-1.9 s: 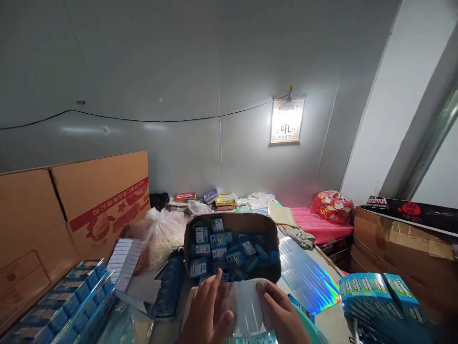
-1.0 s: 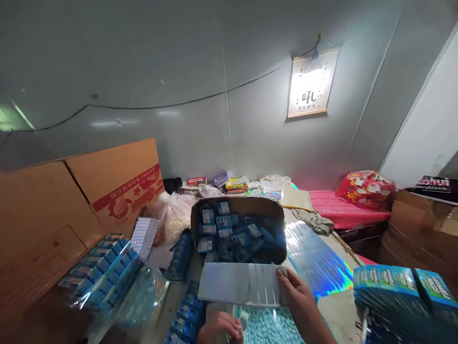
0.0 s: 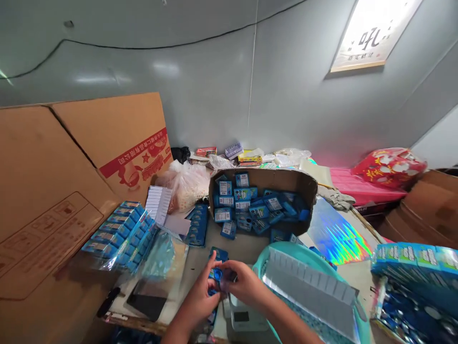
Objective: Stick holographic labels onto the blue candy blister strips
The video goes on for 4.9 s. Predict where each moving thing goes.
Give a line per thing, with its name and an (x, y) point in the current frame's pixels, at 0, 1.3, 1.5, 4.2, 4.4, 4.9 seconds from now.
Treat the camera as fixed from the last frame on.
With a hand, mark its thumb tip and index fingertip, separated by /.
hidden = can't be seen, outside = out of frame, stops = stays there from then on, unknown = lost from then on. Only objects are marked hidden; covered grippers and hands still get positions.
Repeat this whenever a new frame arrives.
holographic label sheet: (309, 289) (309, 289) (309, 289) hidden hidden (218, 247)
left hand: (221, 293)/(212, 253) (212, 273)/(215, 259) (217, 282)/(220, 279) unknown
right hand: (222, 284)/(215, 272) (213, 273)/(215, 277) (217, 269)/(220, 273) unknown

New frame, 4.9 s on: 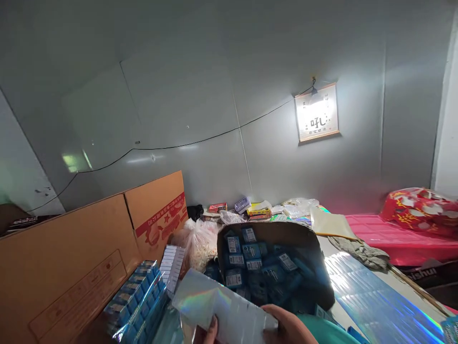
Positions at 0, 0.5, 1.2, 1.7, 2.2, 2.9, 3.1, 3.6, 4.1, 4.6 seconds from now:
holographic label sheet: (223, 308) (237, 343) (247, 324) (240, 329) (233, 335) outside outside outside outside outside
right hand: (268, 336)/(256, 311) (266, 338)/(262, 342) (274, 328)/(256, 296) (252, 333)/(257, 343) (244, 334)/outside outside outside outside (250, 341)/outside (247, 339)/(237, 340)

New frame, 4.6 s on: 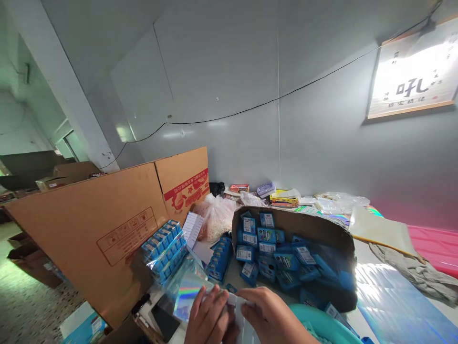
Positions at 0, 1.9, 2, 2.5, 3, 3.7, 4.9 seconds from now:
holographic label sheet: (228, 310) outside stops
small holographic label: hidden (230, 306) (229, 306) (231, 297) (235, 291) (236, 296) (231, 306)
left hand: (224, 316)/(229, 310) (227, 291)/(224, 292) (227, 292)/(225, 295) (223, 280)/(228, 285) (234, 285)/(239, 295) (226, 285)/(234, 298) (227, 314)/(231, 316)
right hand: (242, 307)/(233, 304) (231, 302)/(236, 319) (230, 305)/(235, 322) (246, 294)/(237, 309) (243, 296)/(231, 292) (237, 292)/(240, 297) (233, 301)/(232, 304)

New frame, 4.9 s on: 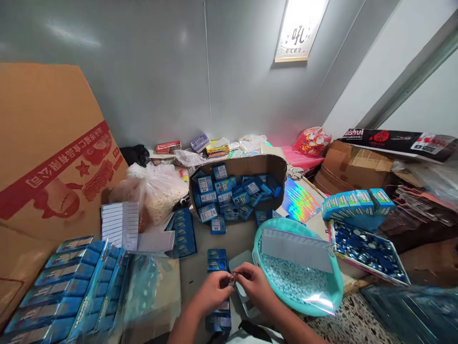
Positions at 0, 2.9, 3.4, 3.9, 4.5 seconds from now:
holographic label sheet: (296, 250) (293, 258) (292, 261) (333, 297) (338, 287)
right hand: (234, 273)/(232, 275) (306, 254)/(299, 252) (305, 270)/(295, 253) (336, 276)/(340, 289) (340, 278)/(339, 284)

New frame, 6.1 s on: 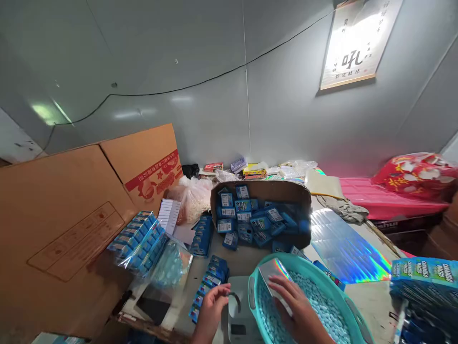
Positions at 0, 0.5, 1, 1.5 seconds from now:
holographic label sheet: (283, 291) (272, 295) stops
small holographic label: (235, 299) (219, 264) (215, 257) (214, 259)
left hand: (228, 295)/(229, 294) (215, 265)/(217, 261) (206, 246)/(213, 243) (211, 254)/(215, 256)
right hand: (274, 299)/(265, 286) (215, 266)/(219, 264) (215, 257)/(216, 266) (213, 263)/(213, 263)

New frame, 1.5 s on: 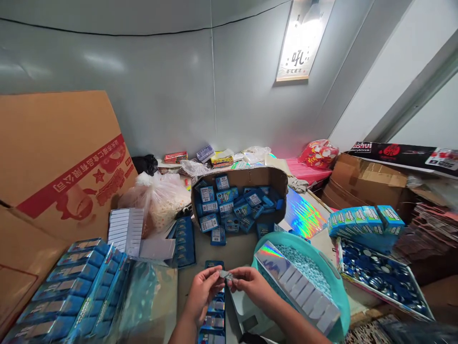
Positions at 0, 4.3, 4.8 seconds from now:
holographic label sheet: (296, 287) (298, 284) (301, 267)
left hand: (221, 271)/(222, 268) (239, 330)/(240, 343) (222, 312)/(215, 301)
right hand: (229, 281)/(225, 280) (312, 285)/(301, 272) (320, 273)/(304, 267)

